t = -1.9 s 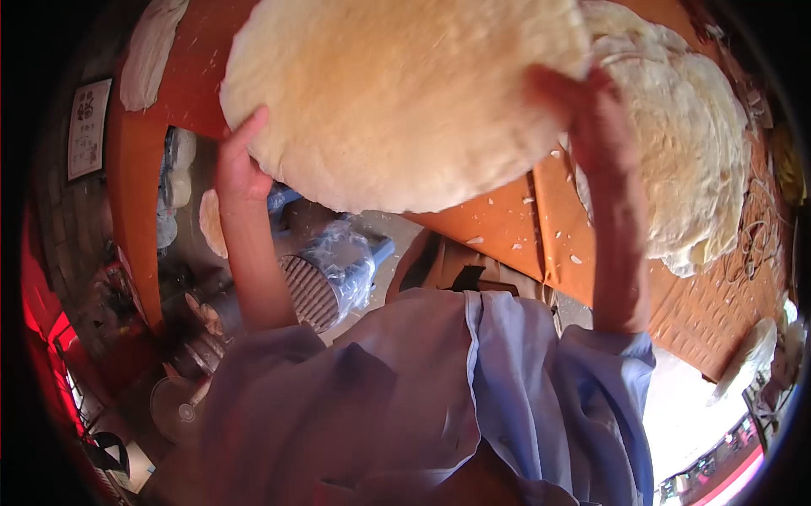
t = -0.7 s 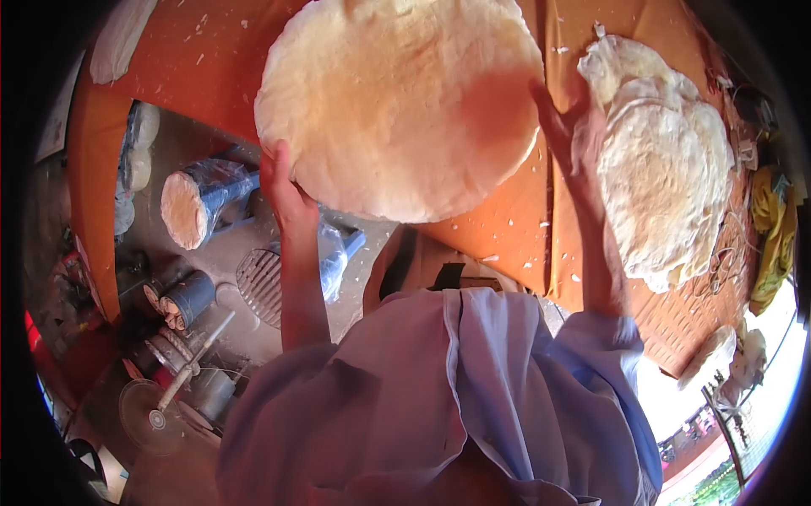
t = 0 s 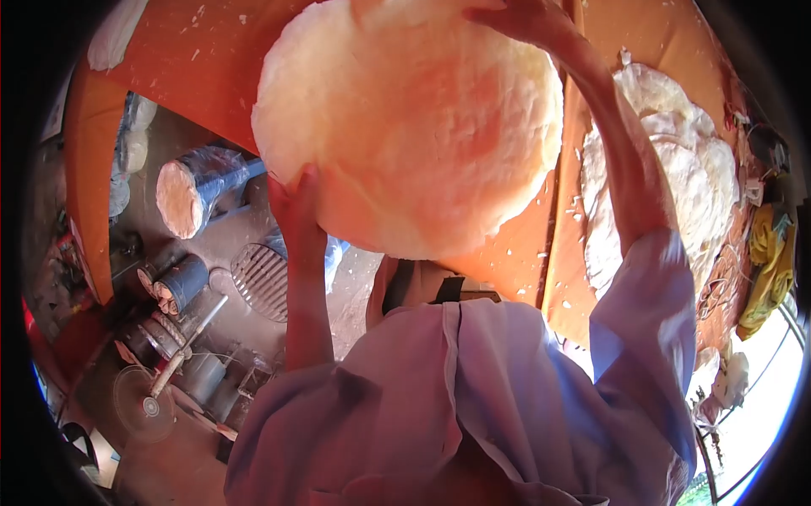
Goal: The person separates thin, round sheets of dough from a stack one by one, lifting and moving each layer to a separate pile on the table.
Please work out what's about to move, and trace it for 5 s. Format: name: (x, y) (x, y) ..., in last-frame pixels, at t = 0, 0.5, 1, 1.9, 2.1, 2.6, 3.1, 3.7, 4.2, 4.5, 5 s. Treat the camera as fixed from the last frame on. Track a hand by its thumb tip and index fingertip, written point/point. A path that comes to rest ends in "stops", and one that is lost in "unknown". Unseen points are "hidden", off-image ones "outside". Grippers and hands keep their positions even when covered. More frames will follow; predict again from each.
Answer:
bunch of thin round dough sheets: (408, 121) (417, 130) (412, 132) (432, 120) stops
bunch of thin round dough sheets: (678, 196) (678, 196) (678, 196) (678, 196) (634, 212) (659, 240) (650, 210) (692, 203) (656, 194) (630, 189) (635, 186)
left hand: (311, 166)/(292, 143) (300, 166)/(294, 143) (316, 170)/(301, 150) (552, 290)/(555, 263) (580, 282)/(579, 264) (606, 274)/(607, 290) (613, 243)/(613, 241) (614, 226)/(617, 218) (617, 223)/(622, 213) (602, 216)/(624, 217) (626, 231)/(635, 226)
right hand: (476, 7)/outside (500, 14)/outside (494, 26)/(501, 2) (649, 297)/(674, 295) (677, 294)/(675, 292) (739, 321)/(738, 315) (704, 283)/(697, 277) (748, 276)/(745, 271) (774, 312)/(776, 298) (671, 267)/(664, 266) (666, 278)/(694, 272)

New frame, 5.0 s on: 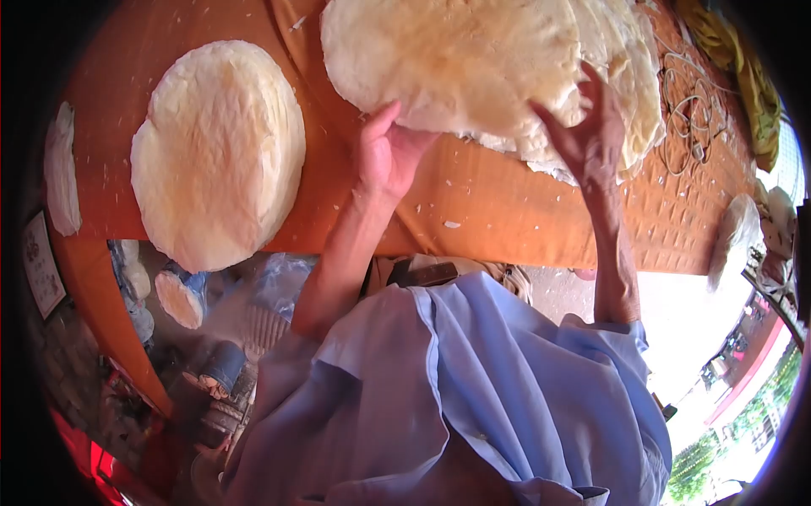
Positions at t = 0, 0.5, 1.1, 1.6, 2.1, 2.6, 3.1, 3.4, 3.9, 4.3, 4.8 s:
bunch of thin round dough sheets: (454, 53) (471, 54) (492, 57) (606, 12) (522, 50) (535, 69) (531, 77) (531, 81) (527, 80) (518, 56) (718, 70)
left hand: (392, 100)/(411, 86) (392, 118)/(399, 116) (451, 118)/(468, 126) (444, 131)/(457, 127) (477, 135)/(480, 134) (508, 139)/(512, 143) (515, 129)/(524, 120) (510, 128)/(511, 119) (509, 120)/(507, 105) (496, 124)/(498, 114) (458, 150)/(457, 137)
right hand: (525, 109)/(566, 73) outside (507, 126)/(501, 101) (625, 16)/(633, 18) (571, 112)/(555, 96) (612, 118)/(600, 95) (552, 139)/(554, 116) (553, 142)/(556, 119) (549, 126)/(539, 110) (586, 89)/(594, 90) unknown

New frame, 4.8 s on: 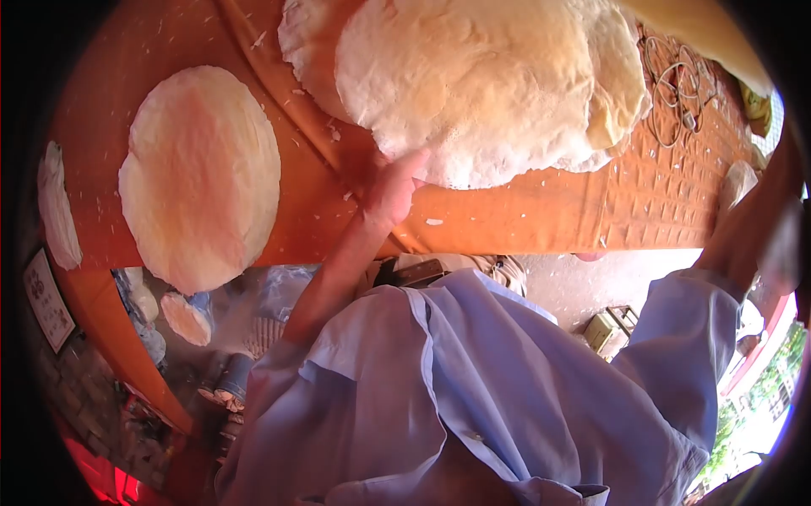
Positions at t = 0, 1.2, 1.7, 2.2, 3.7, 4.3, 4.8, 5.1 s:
bunch of thin round dough sheets: (697, 28) (451, 78) (419, 63) (433, 111) (199, 183) stops
bunch of thin round dough sheets: hidden hidden hidden hidden (506, 44) (506, 44) (532, 50) (645, 25)
left hand: (426, 146)/(426, 132) (373, 138)/(381, 132) (228, 142)/(303, 95) (347, 154)/(344, 125) (154, 286)/(156, 277) (213, 286)/(220, 280) (331, 236)/(340, 231) (442, 166)/(446, 163)

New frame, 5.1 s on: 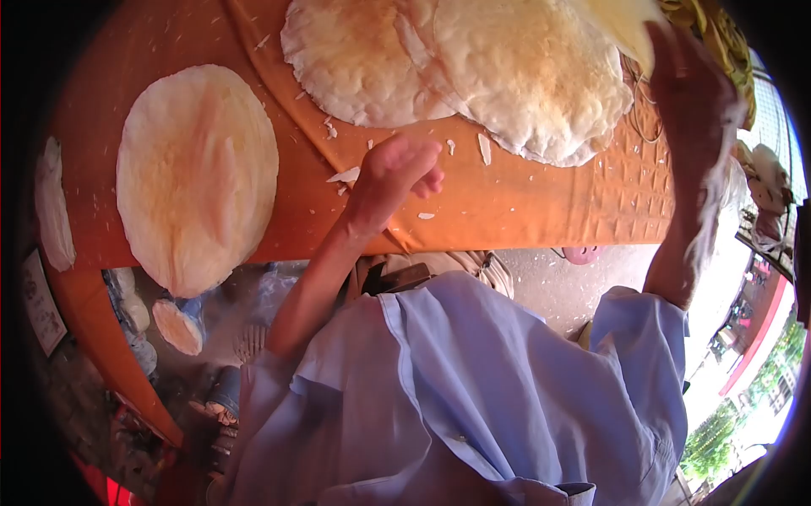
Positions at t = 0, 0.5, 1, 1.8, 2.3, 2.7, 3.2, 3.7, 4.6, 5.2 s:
bunch of thin round dough sheets: (615, 19) (582, 29) (587, 48) (538, 62) (635, 40) (530, 32) (521, 43) (534, 40) (571, 38) (525, 46)
left hand: (433, 153)/(436, 152) (478, 113)/(475, 110) (490, 111)/(487, 111) (490, 98)/(496, 107) (459, 83)/(466, 88) (455, 79)/(457, 79) (459, 71)/(455, 66) (467, 66)/(458, 66) (461, 49)/(475, 53) (468, 72)/(462, 68)
right hand: (649, 35)/(651, 33) (645, 45)/(637, 32) (644, 54)/(648, 53) (539, 119)/(537, 96) (667, 41)/(655, 26) (558, 65)/(549, 60) (530, 73)/(524, 67) (533, 57)/(528, 48) (558, 51)/(554, 45) (536, 73)/(529, 58)

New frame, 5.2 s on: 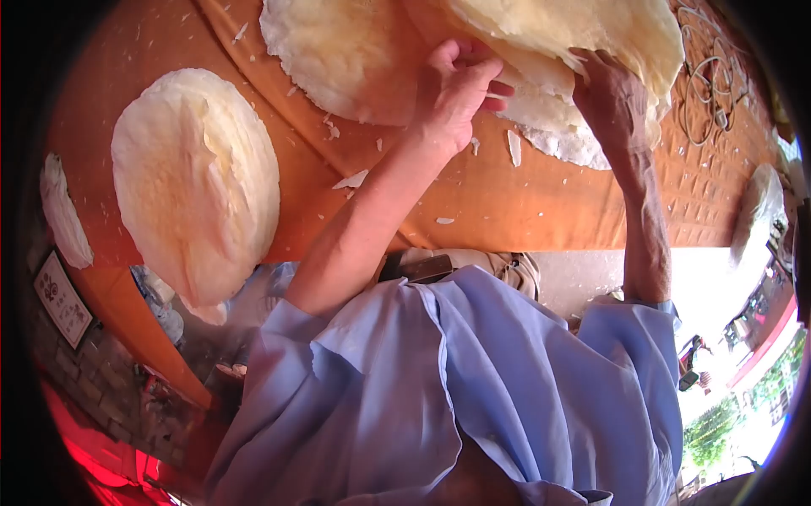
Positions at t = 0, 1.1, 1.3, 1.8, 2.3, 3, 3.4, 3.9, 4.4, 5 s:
bunch of thin round dough sheets: (570, 28) (567, 42) (560, 47) (555, 33) (602, 16) (586, 17) (569, 23) (658, 2) (571, 27) (569, 38)
left hand: (497, 63)/(490, 55) (476, 101)/(479, 91) (507, 106)/(505, 102) (518, 72)/(532, 81) (491, 100)/(499, 92) (530, 69)/(536, 68) (533, 69)/(531, 69) (474, 80)/(479, 73) (486, 77)/(484, 77) (503, 69)/(502, 73)
right hand: (583, 64)/(575, 44) (579, 96)/(574, 81) (578, 98)/(569, 77) (566, 82)/(560, 57) (590, 34)/(595, 34) (594, 67)/(590, 53) (568, 85)/(569, 46) (650, 47)/(637, 8) (600, 82)/(585, 48) (617, 100)/(604, 66)

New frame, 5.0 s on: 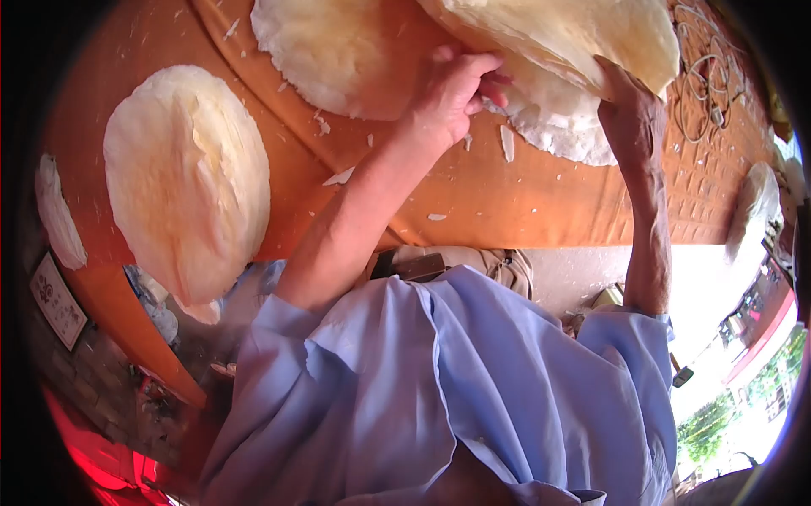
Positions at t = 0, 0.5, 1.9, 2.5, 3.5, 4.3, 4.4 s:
bunch of thin round dough sheets: (564, 32) (569, 42) hidden (453, 96) (421, 124) (409, 128) (408, 134)
left hand: (496, 62)/(495, 66) (494, 48)/(498, 51) (403, 129)/(399, 105) (347, 174)/(377, 148) (328, 178)/(324, 142) (318, 162)/(302, 138) (315, 164)/(298, 141)
right hand: (612, 95)/(599, 61) (563, 106)/(581, 61) unknown

